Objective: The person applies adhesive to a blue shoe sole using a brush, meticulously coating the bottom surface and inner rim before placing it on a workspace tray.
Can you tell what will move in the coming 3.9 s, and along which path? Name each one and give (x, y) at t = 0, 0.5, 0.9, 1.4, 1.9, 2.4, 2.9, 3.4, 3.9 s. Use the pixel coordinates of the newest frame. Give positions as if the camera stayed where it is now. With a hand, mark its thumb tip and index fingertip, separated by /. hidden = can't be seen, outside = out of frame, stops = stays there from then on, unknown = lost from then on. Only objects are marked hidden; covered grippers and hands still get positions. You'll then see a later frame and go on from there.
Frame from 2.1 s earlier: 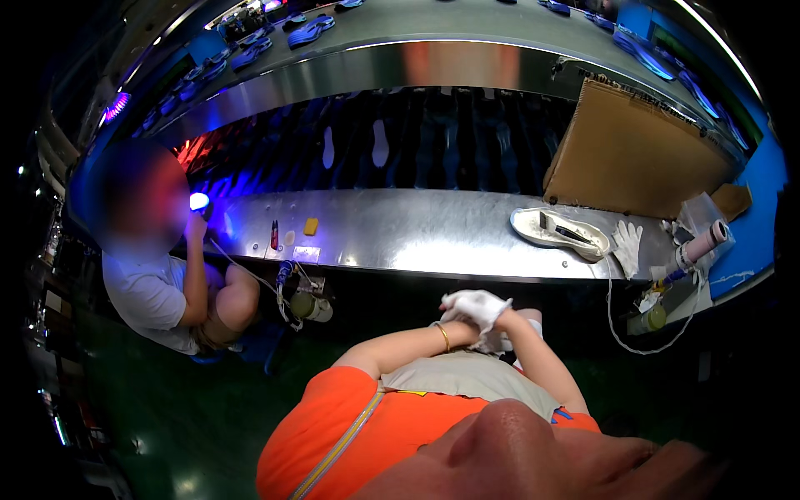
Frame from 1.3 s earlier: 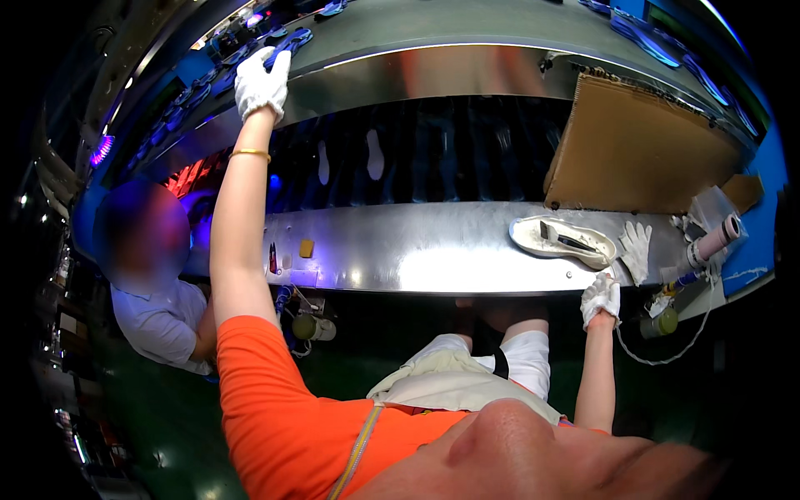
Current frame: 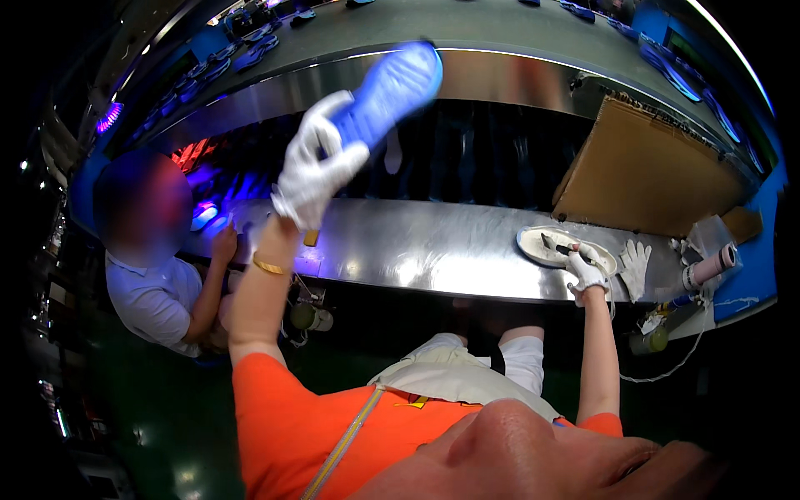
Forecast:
blue shoe sole: (381, 100) (436, 286) (463, 296) (428, 285) (458, 294) (469, 318) (472, 307) (469, 307) (460, 309)
black glue brush with hose: (571, 252) (571, 249) (572, 251) (578, 248) (529, 278) (522, 282) (521, 296) (507, 300) (500, 326)
left hand: (356, 149)/(346, 143) (413, 294)/(409, 265) (464, 303)/(466, 301) (411, 265)/(451, 258) (425, 236)/(481, 248) (433, 251)/(489, 262) (427, 257)/(472, 255) (427, 259)/(465, 257) (424, 251)/(475, 264)
right hand: (570, 256)/(572, 249) (557, 250)/(559, 245) (560, 251)/(563, 245) (565, 243)/(567, 241) (517, 279)/(525, 261) (506, 279)/(512, 266) (499, 293)/(505, 279) (489, 293)/(493, 283) (476, 326)/(480, 314)

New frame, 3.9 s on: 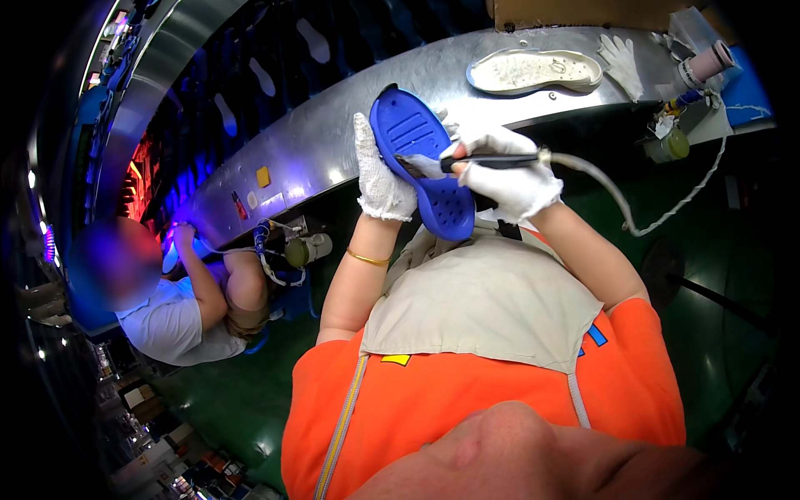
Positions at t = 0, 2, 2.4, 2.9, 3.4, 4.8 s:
blue shoe sole: (424, 162) (377, 85) (383, 101) (370, 98) (371, 120) (375, 105)
black glue brush with hose: (478, 161) (443, 129) (441, 120) (454, 105) (456, 100) (450, 127)
left hand: (353, 120)/(425, 107) (327, 74)/(395, 71) (360, 56)/(398, 78) (348, 52)/(387, 71) (335, 104)/(375, 90) (314, 103)/(371, 70)
right hand: (457, 174)/(454, 159) (434, 149)/(426, 136) (429, 142)/(424, 131) (442, 126)/(434, 114) (441, 110)/(438, 98) (433, 139)/(429, 127)

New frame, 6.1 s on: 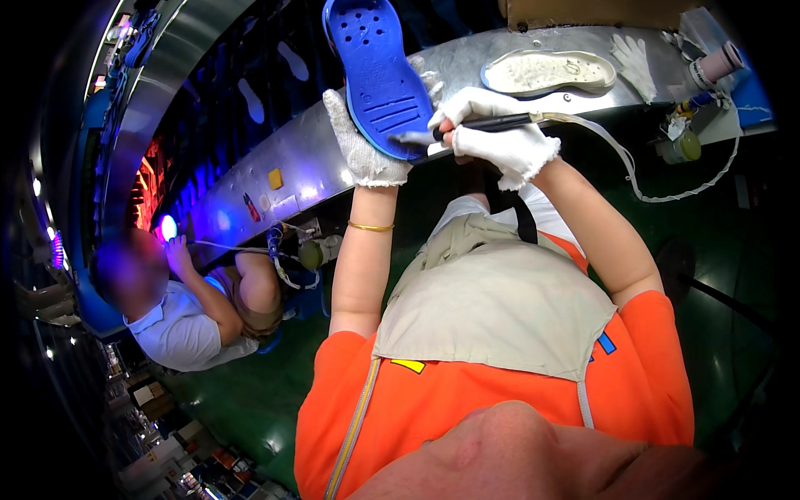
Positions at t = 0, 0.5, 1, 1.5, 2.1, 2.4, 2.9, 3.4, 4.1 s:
blue shoe sole: (379, 75) (401, 72) (432, 97) (417, 84) (412, 98) (410, 100) (418, 109) (406, 105) (419, 103)
black glue brush with hose: (472, 126) (465, 135) (476, 119) (471, 119) (465, 159) (461, 146) (483, 91) (460, 130) (474, 61)
left hand: (324, 97)/(383, 59) (335, 74)/(401, 56) (396, 64)/(425, 79) (368, 68)/(422, 69) (366, 109)/(419, 87) (373, 113)/(420, 91) (370, 128)/(418, 88) (365, 130)/(412, 101) (369, 121)/(425, 88)
right hand: (451, 142)/(447, 133) (454, 151)/(452, 139) (465, 147)/(454, 136) (460, 135)/(452, 125) (448, 163)/(445, 157) (446, 155)/(445, 143) (458, 100)/(460, 85) (442, 136)/(442, 122) (449, 69)/(449, 55)

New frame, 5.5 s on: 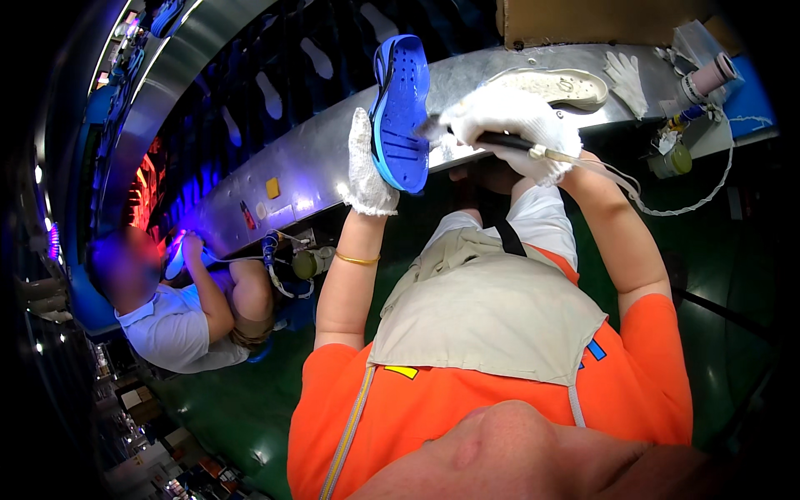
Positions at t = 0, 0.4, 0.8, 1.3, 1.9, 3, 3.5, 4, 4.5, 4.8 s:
blue shoe sole: (401, 115) (375, 105) (223, 29) outside hidden hidden hidden hidden hidden hidden
black glue brush with hose: (481, 137) (477, 131) (529, 108) (525, 105) (502, 112) (514, 112) (465, 150) (474, 171) (499, 194) (478, 174)
blue shoe sole: hidden hidden hidden hidden outside (394, 141) (445, 158) (433, 174) (451, 188) (404, 132)
left hand: (352, 113)/(400, 96) (324, 119)/(373, 94) (152, 64)/outside outside (197, 1)/(179, 9) (363, 128)/(409, 107) (385, 139)/(435, 118) (368, 135)/(424, 123) (397, 167)/(463, 163) (344, 143)/(426, 107)
right hand: (476, 152)/(473, 144) (476, 152)/(470, 140) (513, 120)/(516, 111) (513, 117)/(517, 104) (490, 123)/(490, 111) (499, 115)/(500, 97) (454, 149)/(455, 132) (461, 186)/(459, 172) (488, 198)/(492, 190) (461, 180)/(465, 169)

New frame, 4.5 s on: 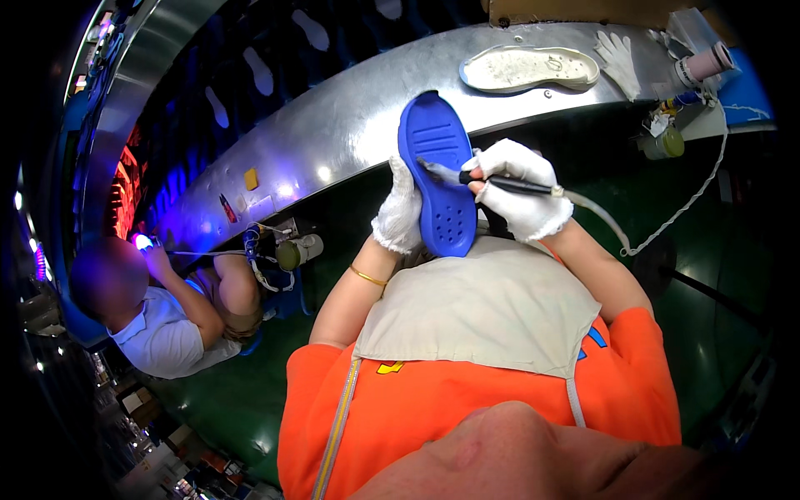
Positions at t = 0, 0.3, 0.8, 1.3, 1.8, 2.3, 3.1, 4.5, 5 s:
black glue brush with hose: (490, 181) (468, 162) (459, 120) (439, 129) (441, 135) (455, 103) (454, 117) (454, 127) (456, 123)
blue shoe sole: (439, 175) (388, 118) (330, 88) (364, 74) (372, 90) (328, 72) (410, 123) (369, 76) (378, 69)
left hand: (381, 155)/(451, 147) (324, 133)/(411, 90) (266, 130)/(347, 43) (297, 80)/(389, 53) (348, 48)/(390, 71) (273, 58)/(331, 44) (360, 110)/(406, 89) (314, 110)/(369, 70) (319, 85)/(382, 55)
right hand: (478, 186)/(482, 177) (450, 170)/(455, 157) (439, 131)/(440, 119) (428, 148)/(426, 138) (437, 150)/(431, 144) (451, 123)/(445, 112) (436, 120)/(434, 102) (434, 138)/(432, 130) (438, 138)/(433, 127)

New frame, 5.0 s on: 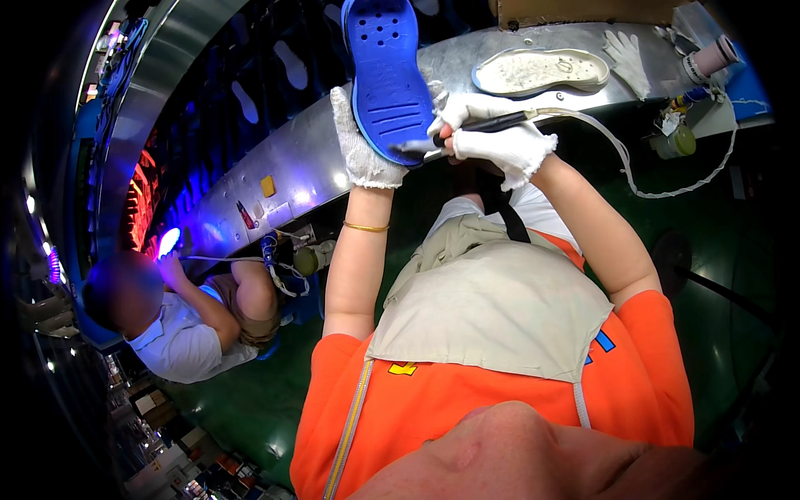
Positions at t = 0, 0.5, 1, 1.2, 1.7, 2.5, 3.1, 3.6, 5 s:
black glue brush with hose: (466, 130) (457, 129) (466, 115) (475, 116) (493, 99) (475, 111) (468, 105) (508, 90) (499, 94)
blue shoe sole: (388, 77) (397, 71) (433, 97) (435, 106) (429, 91) (417, 100) (415, 97) (367, 53) hidden
left hand: (330, 95)/(390, 63) (340, 72)/(399, 59) (399, 66)/(426, 82) (410, 71)/(432, 89) (387, 66)/(428, 74) (372, 112)/(421, 88) (362, 105)/(419, 81) (310, 59)/(373, 37) (138, 36)/(118, 60)
right hand: (449, 146)/(444, 135) (452, 147)/(446, 134) (459, 141)/(444, 128) (465, 142)/(451, 133) (482, 117)/(468, 109) (451, 119)/(448, 112) (462, 111)/(455, 99) (498, 104)/(491, 88) (494, 109)/(487, 90)

